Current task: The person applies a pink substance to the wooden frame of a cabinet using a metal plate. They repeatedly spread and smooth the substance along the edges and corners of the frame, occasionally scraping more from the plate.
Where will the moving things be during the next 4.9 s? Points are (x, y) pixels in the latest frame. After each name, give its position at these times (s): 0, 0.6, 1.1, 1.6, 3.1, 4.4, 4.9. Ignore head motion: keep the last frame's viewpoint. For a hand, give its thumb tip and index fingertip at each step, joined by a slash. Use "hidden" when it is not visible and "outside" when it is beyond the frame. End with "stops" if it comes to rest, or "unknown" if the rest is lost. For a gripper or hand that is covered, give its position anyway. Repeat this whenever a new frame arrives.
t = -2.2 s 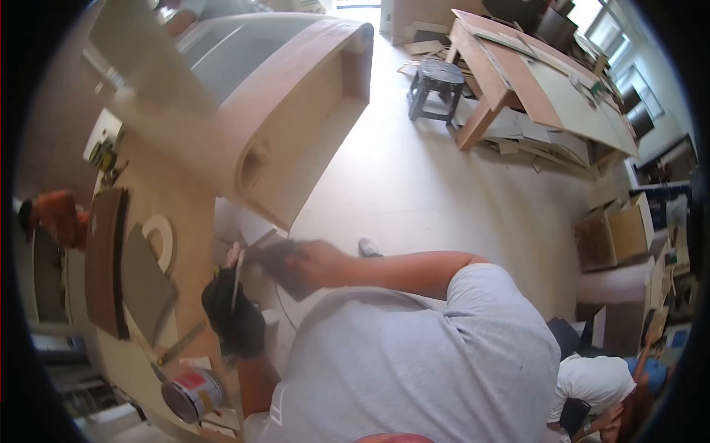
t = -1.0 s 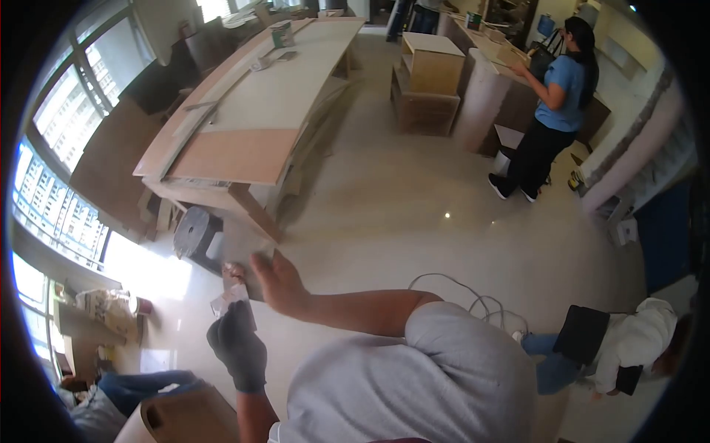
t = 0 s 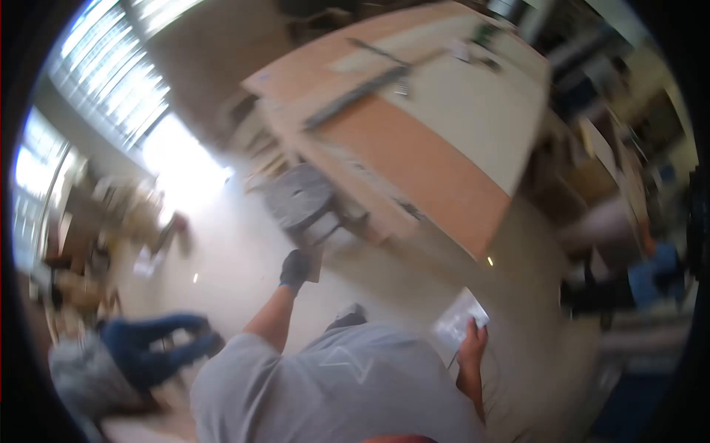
thin metal scraper plate: (312, 265) (522, 328) (532, 437) outside outside (570, 437) (594, 401)
wide metal scraper plate: (459, 320) (520, 346) (545, 441) outside outside (571, 431) (566, 426)
left hand: (303, 259)/(302, 253) (501, 337)/(513, 333) (527, 441)/(533, 437) outside outside (570, 429)/(576, 438) (601, 398)/(601, 396)
right hand: (473, 315)/(467, 311) (504, 357)/(523, 347) outside/(539, 442) outside outside (573, 427)/(572, 422) (571, 431)/(569, 424)

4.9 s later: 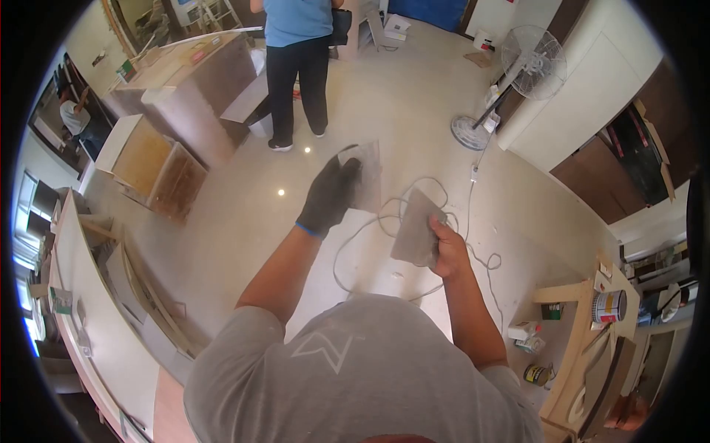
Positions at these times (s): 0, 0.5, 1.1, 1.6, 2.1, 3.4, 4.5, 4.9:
thin metal scraper plate: (365, 177) (365, 237) (485, 243) (556, 260) (465, 272) (225, 203) (199, 120) (194, 98)
wide metal scraper plate: (418, 228) (398, 237) (507, 254) (538, 307) (543, 262) (221, 184) (185, 93) (195, 94)
left hand: (357, 165)/(359, 152) (377, 222)/(376, 218) (463, 251)/(488, 247) (566, 252)/(568, 248) (484, 259)/(478, 240) (234, 197)/(231, 184) (196, 106)/(197, 97) (191, 107)/(195, 93)
right hand: (432, 214)/(416, 211) (413, 220)/(399, 219) (515, 257)/(513, 248) (549, 307)/(541, 299) (554, 257)/(545, 245) (231, 203)/(218, 189) (184, 97)/(186, 93) (194, 87)/(199, 88)

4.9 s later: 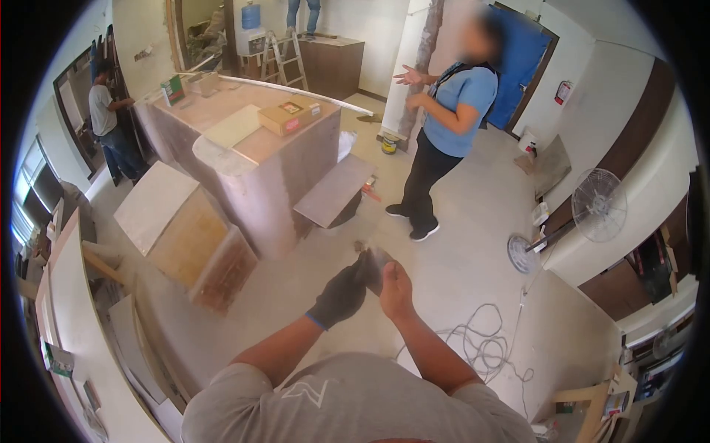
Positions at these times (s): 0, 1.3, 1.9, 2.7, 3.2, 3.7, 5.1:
thin metal scraper plate: (366, 266) (370, 258) (366, 281) (372, 280) (407, 320) (375, 252) (354, 314)
wide metal scraper plate: (380, 269) (376, 273) (387, 288) (417, 280) (413, 280) (398, 296) (384, 321)
left hand: (363, 281)/(364, 255) (353, 267)/(360, 255) (372, 290)/(377, 274) (369, 292)/(369, 279) (387, 323)/(408, 304) (366, 263)/(379, 243) (366, 299)/(366, 286)
right hand: (387, 263)/(379, 253) (384, 295)/(387, 276) (398, 282)/(388, 281) (437, 273)/(424, 268) (414, 279)/(397, 279) (406, 275)/(389, 283) (397, 306)/(386, 303)

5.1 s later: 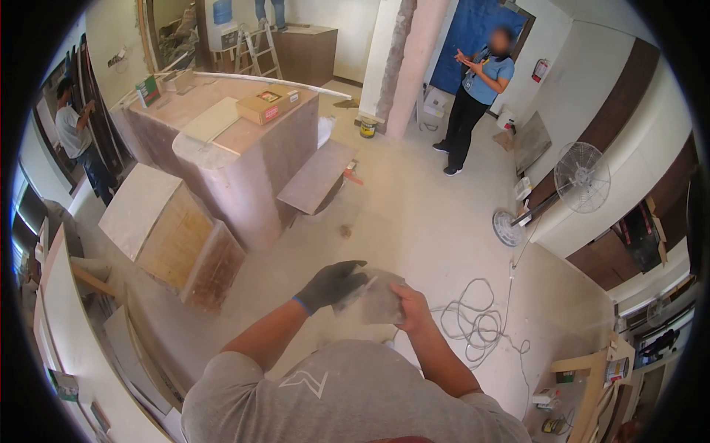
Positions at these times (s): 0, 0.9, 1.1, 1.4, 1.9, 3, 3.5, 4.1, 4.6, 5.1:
thin metal scraper plate: (352, 293) (364, 261) (370, 250) (377, 256) (379, 281) (374, 251) (391, 264) (407, 249) (354, 298) (402, 301)
wide metal scraper plate: (383, 298) (376, 280) (376, 281) (383, 284) (387, 290) (407, 254) (437, 242) (380, 292) (380, 311) (457, 296)
left hand: (363, 277)/(360, 265) (361, 240)/(368, 230) (367, 244)/(373, 236) (375, 248)/(382, 240) (382, 257)/(384, 250) (372, 265)/(375, 245) (372, 269)/(394, 253) (385, 255)/(404, 240) (362, 280)/(364, 274) (393, 310)/(401, 297)
right hand: (394, 281)/(383, 279) (380, 268)/(372, 267) (381, 269)/(373, 268) (380, 276)/(376, 269) (388, 270)/(381, 271) (425, 247)/(423, 244) (454, 238)/(457, 234) (402, 276)/(405, 268) (387, 295)/(377, 293) (477, 290)/(470, 284)

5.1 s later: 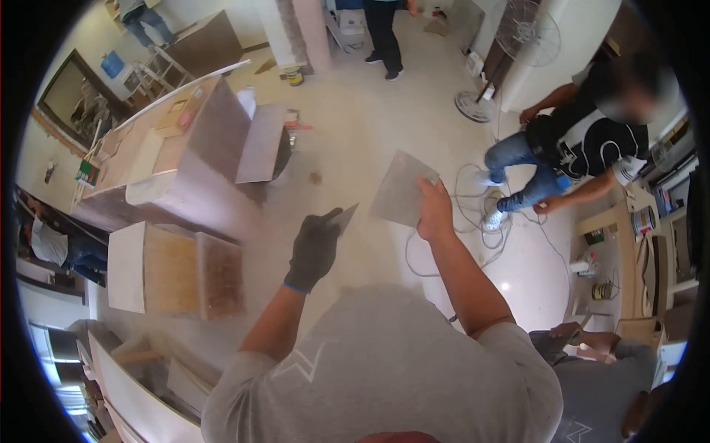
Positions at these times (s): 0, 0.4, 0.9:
thin metal scraper plate: (344, 219) (450, 222) (540, 224)
wide metal scraper plate: (404, 189) (481, 215) (559, 234)
left hand: (339, 233)/(341, 216) (438, 239)/(449, 221) (535, 237)/(543, 221)
right hand: (420, 174)/(414, 171) (493, 212)/(487, 205) (564, 239)/(551, 238)

